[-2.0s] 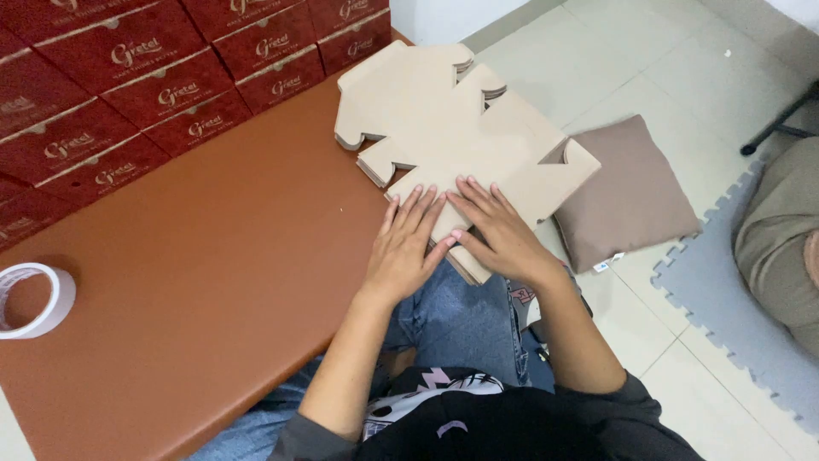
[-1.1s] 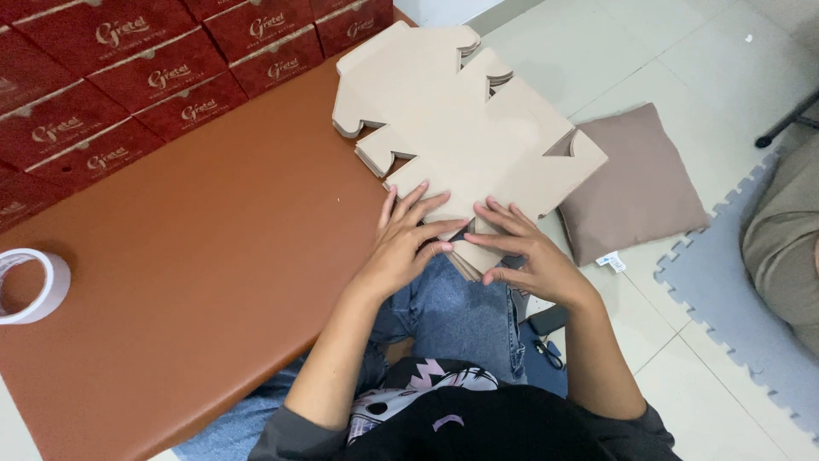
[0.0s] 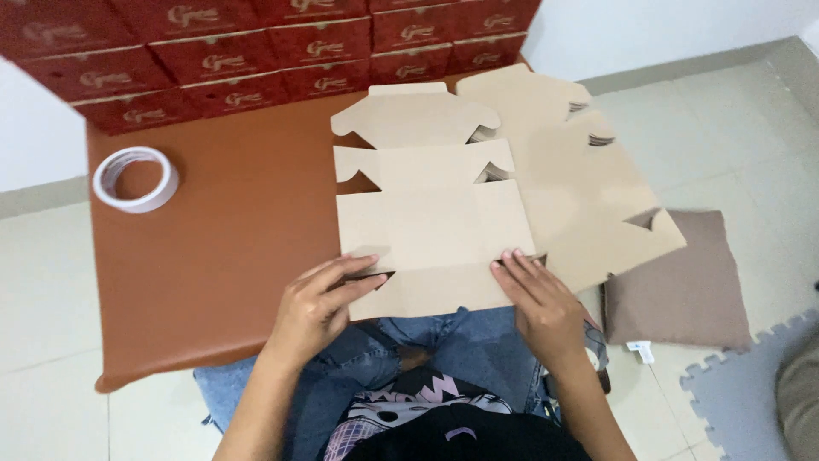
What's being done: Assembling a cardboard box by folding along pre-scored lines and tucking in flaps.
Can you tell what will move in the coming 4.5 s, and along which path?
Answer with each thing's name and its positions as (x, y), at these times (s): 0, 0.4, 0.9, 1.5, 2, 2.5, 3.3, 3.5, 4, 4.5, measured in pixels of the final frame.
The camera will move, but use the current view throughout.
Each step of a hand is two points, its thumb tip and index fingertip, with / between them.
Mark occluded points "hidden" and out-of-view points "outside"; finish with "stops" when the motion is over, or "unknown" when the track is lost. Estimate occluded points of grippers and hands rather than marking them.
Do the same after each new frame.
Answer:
red-printed cardboard box blank: (426, 205) (310, 237) (313, 216) (312, 211) (312, 209) (311, 212) (334, 260) (330, 243) (333, 224) (329, 224)
left hand: (347, 287)/(383, 281) (274, 356)/(283, 329) (275, 280)/(273, 286) (287, 275)/(261, 243) (339, 293)/(333, 245) (323, 322)/(276, 247) (247, 342)/(274, 318) (251, 303)/(257, 301) (269, 251)/(241, 244) (345, 261)/(329, 217)
right hand: (514, 284)/(493, 264) (411, 297)/(385, 289) (405, 246)/(406, 235) (405, 249)/(382, 227) (336, 310)/(347, 255) (384, 276)/(394, 220) (445, 295)/(429, 293) (436, 259)/(430, 259) (408, 218)/(414, 184) (316, 270)/(331, 229)

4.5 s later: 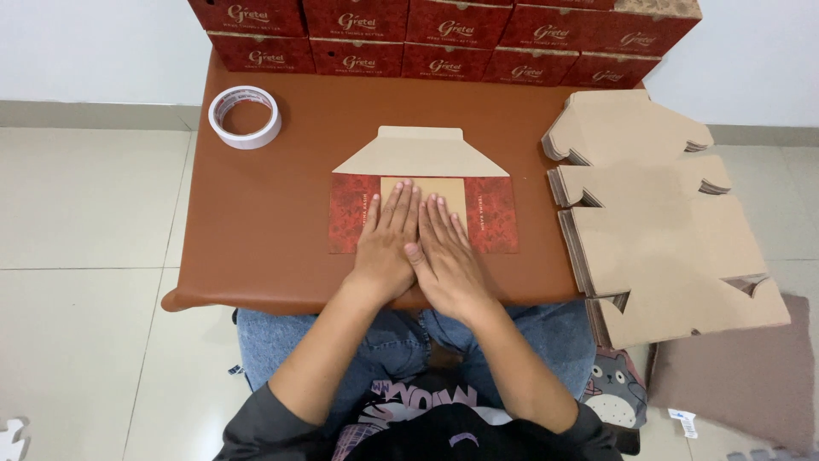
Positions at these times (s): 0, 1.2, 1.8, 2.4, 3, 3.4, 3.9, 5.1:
red-printed cardboard box blank: (422, 201) (425, 208) (429, 250) (419, 239) (416, 226) (415, 230) (413, 225) (420, 229)
left hand: (426, 240)/(420, 194) (368, 217)/(347, 156) (355, 253)/(351, 240) (362, 246)/(354, 248) (375, 217)/(366, 188) (415, 223)/(403, 181) (366, 209)/(348, 165) (367, 205)/(363, 168)
right hand: (407, 243)/(422, 206) (488, 205)/(498, 156) (517, 246)/(514, 238) (495, 243)/(485, 238) (463, 222)/(451, 187) (398, 214)/(411, 183) (456, 215)/(467, 176) (370, 203)/(372, 167)

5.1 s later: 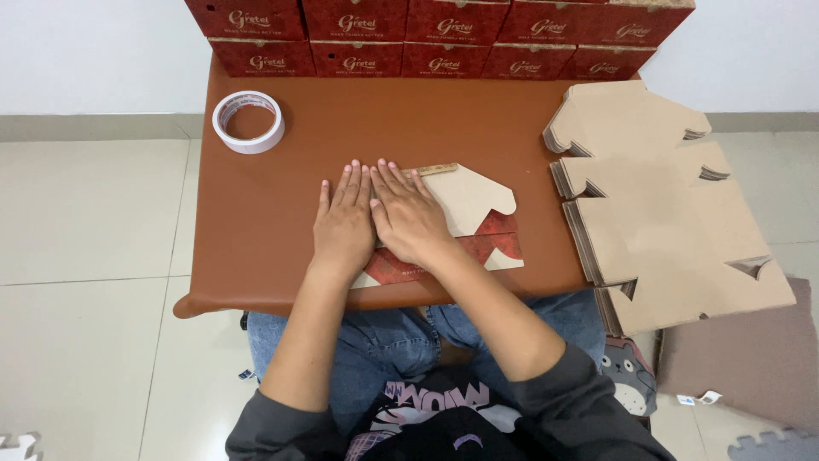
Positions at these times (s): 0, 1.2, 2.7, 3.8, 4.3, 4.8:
red-printed cardboard box blank: (425, 230) (413, 221) (431, 223) (424, 223) (430, 231) (427, 208)
left hand: (372, 209)/(366, 172) (405, 219)/(398, 177) (388, 231)/(347, 172) (406, 246)/(401, 208) (404, 247)/(405, 202) (385, 171)/(400, 140)
right hand: (375, 206)/(375, 171) (420, 253)/(429, 207) (430, 272)/(454, 215) (451, 249)/(451, 214) (469, 244)/(461, 213) (472, 172)/(470, 147)

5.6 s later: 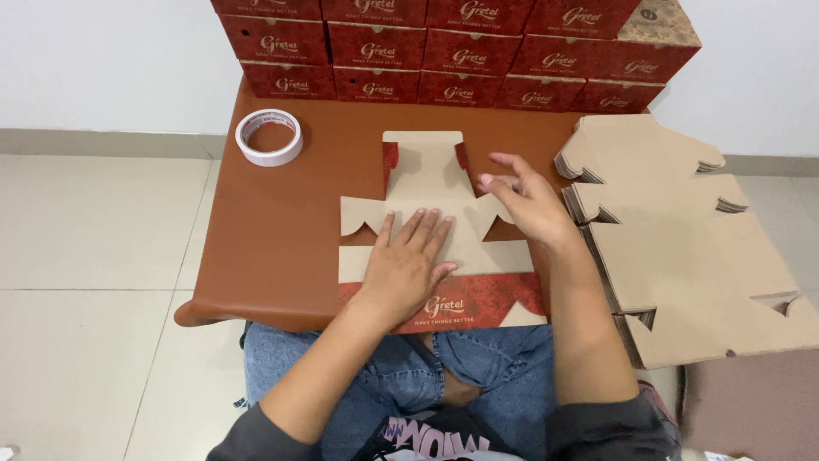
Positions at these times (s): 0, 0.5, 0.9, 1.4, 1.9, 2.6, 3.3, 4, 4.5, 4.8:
red-printed cardboard box blank: (431, 237) (433, 236) (431, 235) (428, 238) (434, 238) (433, 236) (436, 221) (442, 221) (432, 221) (429, 219)
left hand: (453, 265)/(448, 222) (442, 250)/(432, 211) (440, 248)/(428, 210) (413, 264)/(338, 210) (415, 266)/(399, 217) (404, 244)/(394, 199) (406, 300)/(407, 265) (469, 342)/(457, 285) (481, 339)/(465, 263) (483, 338)/(462, 264)
right hand: (488, 183)/(491, 158) (449, 260)/(464, 221) (440, 270)/(462, 230) (445, 253)/(459, 216) (446, 255)/(461, 217) (447, 255)/(463, 212) (518, 290)/(515, 275) (537, 302)/(535, 289) (459, 331)/(464, 282) (468, 273)/(469, 236)

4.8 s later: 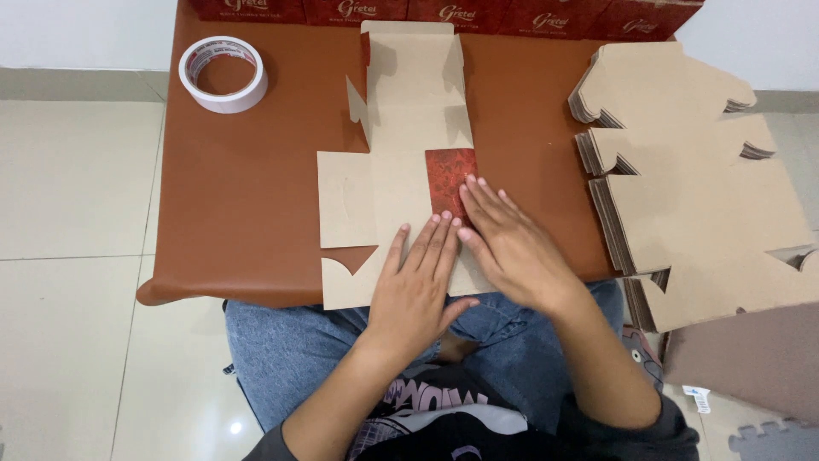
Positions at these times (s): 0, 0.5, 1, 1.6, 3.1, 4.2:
red-printed cardboard box blank: (418, 173) (421, 167) (427, 168) (430, 168) (437, 167) (433, 160)
left hand: (480, 302)/(456, 223) (480, 297)/(447, 219) (380, 261)/(341, 197) (425, 226)/(391, 167) (460, 287)/(457, 244) (391, 306)/(370, 273)
right hand: (463, 233)/(464, 191) (458, 278)/(464, 225) (453, 285)/(466, 225) (452, 287)/(468, 226) (489, 313)/(518, 258) (447, 284)/(451, 235)

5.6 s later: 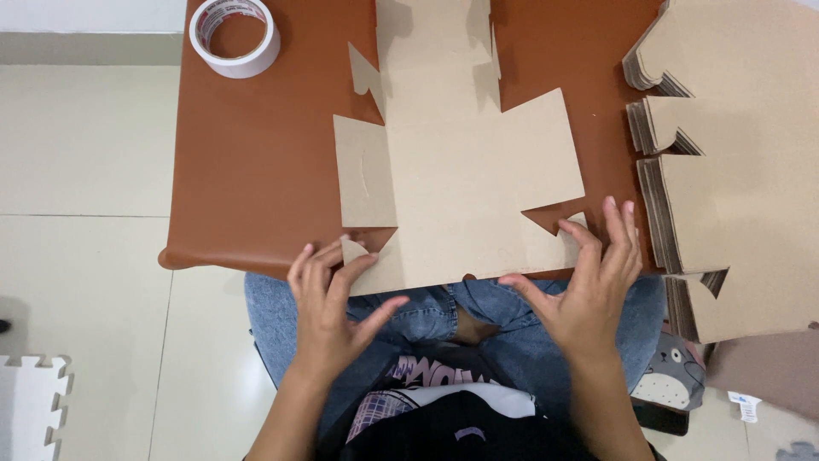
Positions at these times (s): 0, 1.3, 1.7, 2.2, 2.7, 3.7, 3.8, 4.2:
red-printed cardboard box blank: (450, 147) (458, 168) (453, 161) (453, 159) (452, 161) (438, 164) (438, 159) (439, 157)
left hand: (405, 298)/(375, 256) (455, 245)/(456, 254) (464, 235)/(467, 243) (456, 230)/(479, 238) (470, 261)/(469, 264) (414, 296)/(431, 268) (468, 315)/(482, 301) (439, 303)/(449, 297)
right hand: (495, 273)/(558, 226) (540, 275)/(518, 281) (520, 260)/(541, 262) (521, 252)/(523, 257) (561, 244)/(552, 213) (553, 245)/(526, 223) (518, 246)/(505, 236) (479, 249)/(487, 239)

